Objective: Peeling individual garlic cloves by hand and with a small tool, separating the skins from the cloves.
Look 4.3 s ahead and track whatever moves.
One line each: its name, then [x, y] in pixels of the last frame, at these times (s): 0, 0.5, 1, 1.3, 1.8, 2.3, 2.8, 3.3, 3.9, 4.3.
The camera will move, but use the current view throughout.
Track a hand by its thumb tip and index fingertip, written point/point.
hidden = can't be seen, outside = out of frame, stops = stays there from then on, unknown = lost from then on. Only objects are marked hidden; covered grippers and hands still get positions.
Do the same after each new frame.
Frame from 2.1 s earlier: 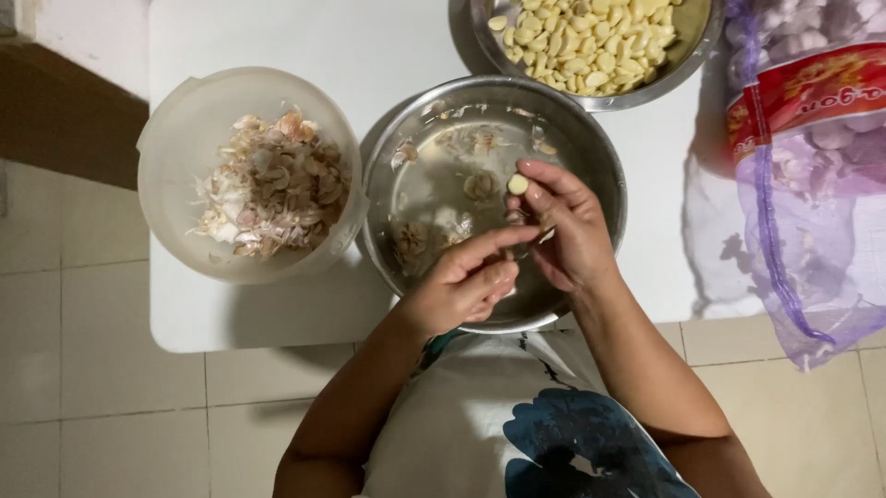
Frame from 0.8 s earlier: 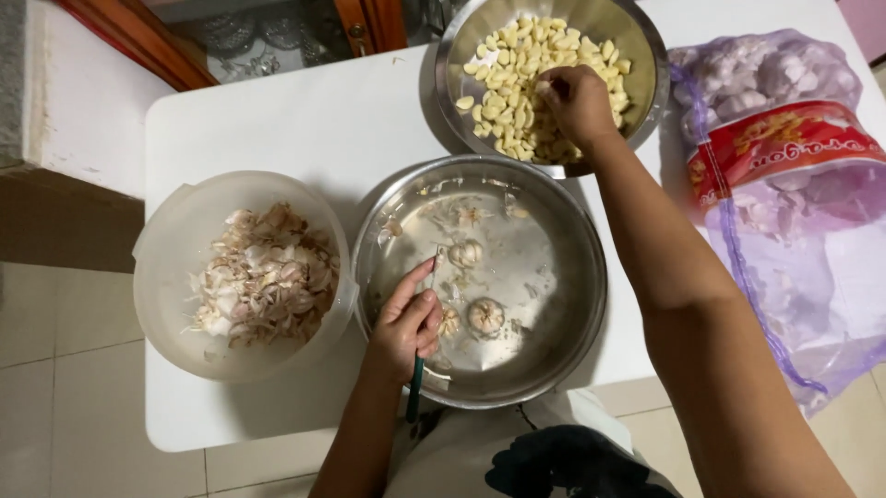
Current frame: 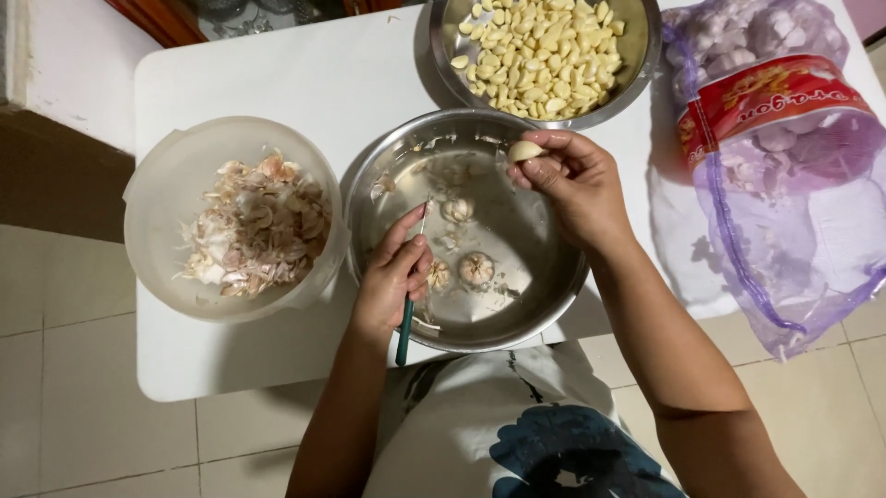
small knife with teal handle: [413, 284] [427, 297] [437, 298] [437, 308] [403, 334] [243, 283] [343, 239] [413, 209] [429, 232] [430, 232]
peeled garlic clove: [525, 151] [479, 210] [480, 241] [474, 251] [474, 237] [554, 109] hidden hidden hidden hidden
left hand: [419, 239]/[421, 208] [464, 260]/[466, 211] [454, 285]/[464, 244] [451, 289]/[461, 251] [400, 278]/[395, 234] [237, 229]/[241, 201] [239, 226]/[229, 222] [429, 223]/[424, 207] [463, 198]/[457, 185] [466, 204]/[464, 198]
right hand: [527, 159]/[530, 134] [476, 219]/[481, 193] [468, 249]/[472, 222] [465, 260]/[468, 235] [476, 240]/[477, 220] [526, 103]/[524, 102] [494, 223]/[494, 208] [460, 247]/[447, 222] [468, 203]/[459, 188] [464, 202]/[460, 190]

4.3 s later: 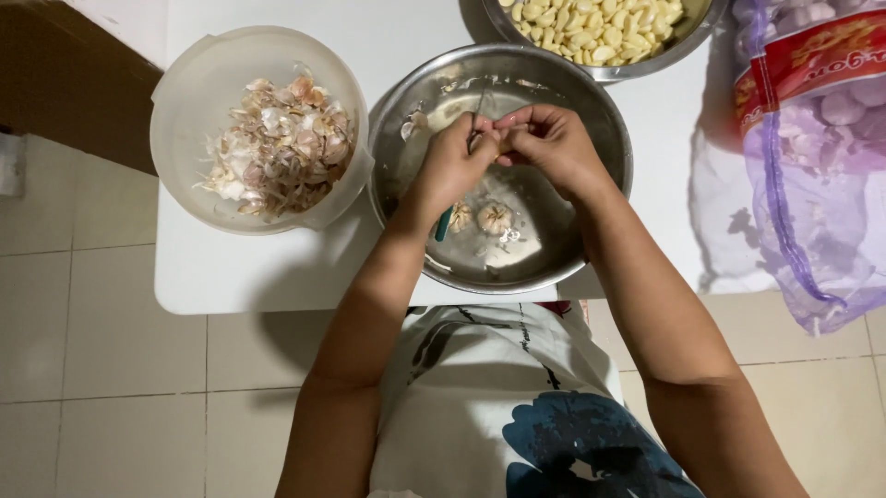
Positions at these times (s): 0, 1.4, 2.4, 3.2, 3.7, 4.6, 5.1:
small knife with teal handle: [461, 166] [484, 141] [495, 160] [491, 151] [488, 152] [472, 177] [454, 173]
garlic clove: [498, 136] [518, 109] [515, 131] [508, 135] [505, 138] [507, 143] [508, 146]
left hand: [503, 138]/[502, 132] [508, 140]/[516, 106] [511, 153]/[517, 123] [506, 148]/[505, 131] [505, 146]/[503, 132] [489, 142]/[489, 135] [462, 125]/[461, 120]
right hand: [501, 137]/[498, 124] [523, 113]/[517, 98] [518, 128]/[517, 127] [506, 136]/[510, 129] [506, 138]/[506, 135] [522, 143]/[511, 131] [520, 154]/[507, 132]

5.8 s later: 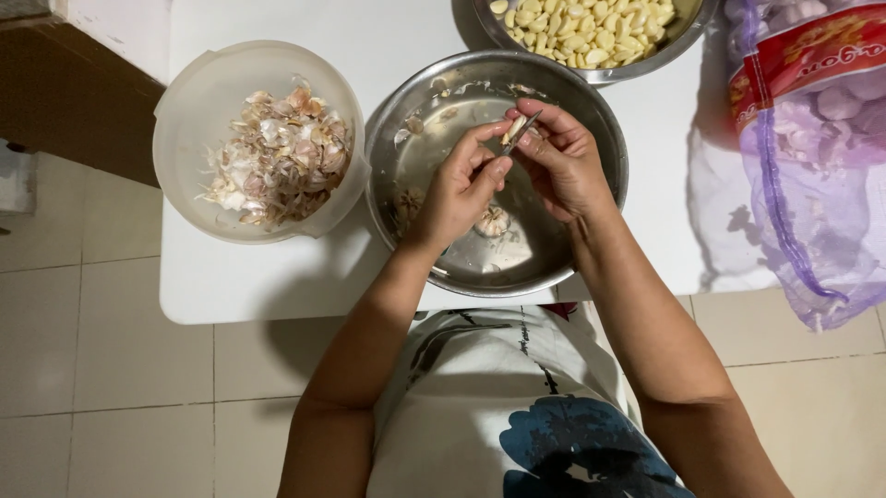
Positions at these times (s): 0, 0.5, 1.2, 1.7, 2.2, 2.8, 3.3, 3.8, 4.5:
small knife with teal handle: [485, 163] [479, 167] [465, 186] [476, 178] [468, 188] [469, 184] [464, 187] [466, 179] [260, 151]
left hand: [505, 162]/[506, 125] [505, 155]/[516, 124] [479, 147]/[487, 120] [495, 158]/[500, 122] [481, 149]/[490, 118] [485, 151]/[495, 119] [483, 152]/[493, 119] [478, 155]/[492, 119] [253, 147]/[255, 140]
right hand: [518, 137]/[523, 107] [518, 137]/[526, 106] [525, 129]/[519, 110] [498, 140]/[512, 119] [526, 122]/[518, 111] [509, 133]/[516, 115] [522, 125]/[518, 110] [535, 118]/[523, 106] [604, 23]/[623, 2]

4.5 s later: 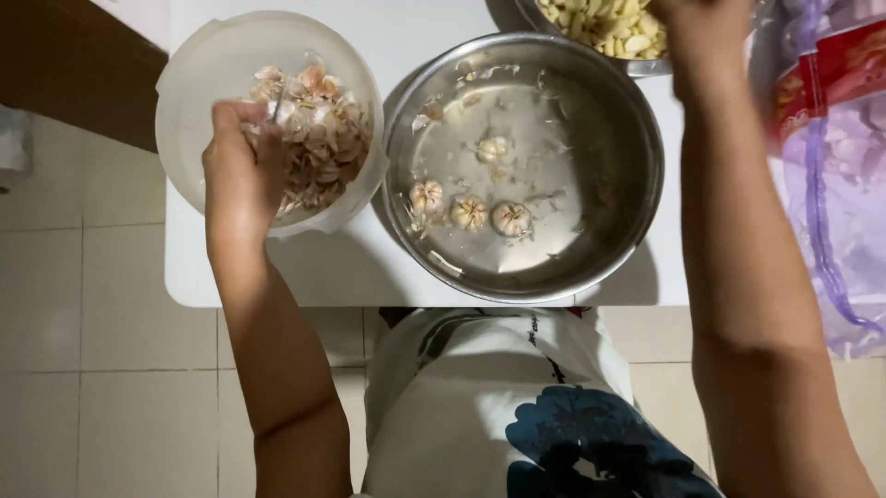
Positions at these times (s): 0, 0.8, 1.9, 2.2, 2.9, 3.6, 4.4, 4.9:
small knife with teal handle: [269, 131] [475, 155] [481, 156] [490, 159] [514, 166] [508, 175] [495, 209] [518, 186]
garlic clove: hidden hidden [542, 135] [561, 127] [549, 144] [541, 142] [539, 139] [551, 153]
partial garlic bulb: [493, 148] [516, 158] hidden hidden hidden hidden hidden hidden
left hand: [262, 127]/[263, 118] [502, 176]/[493, 143] [524, 133]/[519, 120] [522, 135]/[540, 107] [529, 165]/[541, 136] [526, 141]/[533, 128] [525, 160]/[527, 121] [534, 168]/[542, 126]
right hand: [656, 3]/outside [510, 172]/[511, 142] [531, 147]/[537, 114] [562, 131]/[559, 110] [551, 147]/[546, 138] [548, 145]/[548, 131] [546, 159]/[552, 128] [550, 160]/[553, 138]

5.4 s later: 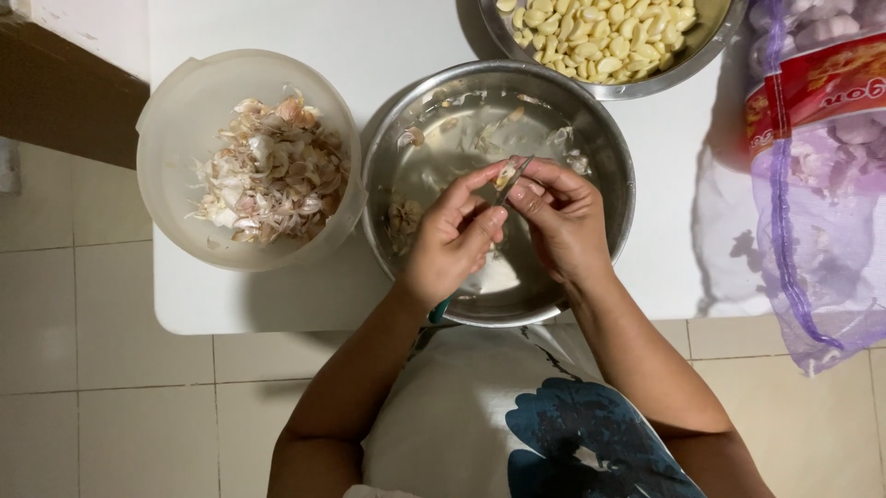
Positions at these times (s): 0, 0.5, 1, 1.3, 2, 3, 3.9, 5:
small knife with teal handle: [486, 225] [477, 238] [470, 243] [474, 243] [444, 253] [274, 241] [457, 188] [485, 199]
left hand: [499, 213]/[501, 164] [486, 208]/[497, 172] [480, 208]/[494, 176] [490, 213]/[496, 173] [462, 206]/[472, 169] [261, 161]/[249, 120] [489, 181]/[476, 148] [503, 190]/[512, 171]
right hand: [514, 189]/[521, 163] [520, 185]/[526, 162] [527, 186]/[519, 165] [509, 195]/[517, 166] [538, 182]/[528, 156] [520, 203]/[513, 191] [521, 168]/[522, 151] [516, 175]/[519, 165]

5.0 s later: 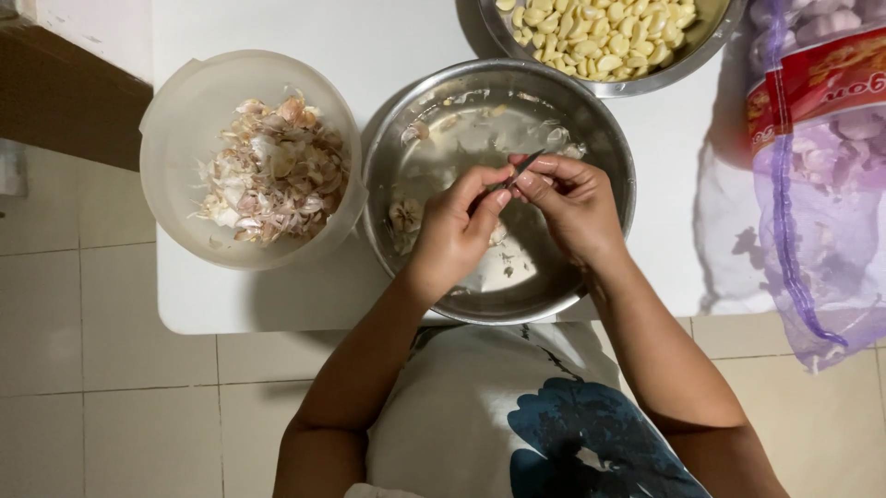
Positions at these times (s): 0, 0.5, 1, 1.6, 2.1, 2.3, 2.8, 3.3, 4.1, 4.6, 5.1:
small knife with teal handle: [485, 198] [486, 211] [463, 211] [486, 229] [479, 249] [477, 250] [470, 254] [469, 255] [465, 261] hidden hidden
left hand: [503, 188]/[511, 170] [504, 198]/[511, 180] [474, 180]/[482, 158] [501, 216]/[507, 177] [503, 215]/[515, 180] [499, 214]/[511, 180] [489, 211]/[502, 178] [489, 217]/[494, 167] [482, 217]/[493, 177] [287, 157]/[261, 122] [243, 176]/[230, 131]
right hand: [515, 174]/[518, 164] [520, 189]/[530, 174] [515, 201]/[517, 173] [524, 184]/[531, 165] [528, 183]/[535, 165] [526, 181]/[536, 162] [520, 185]/[531, 159] [512, 188]/[522, 166] [530, 179]/[527, 161] outside [531, 172]/[527, 156]

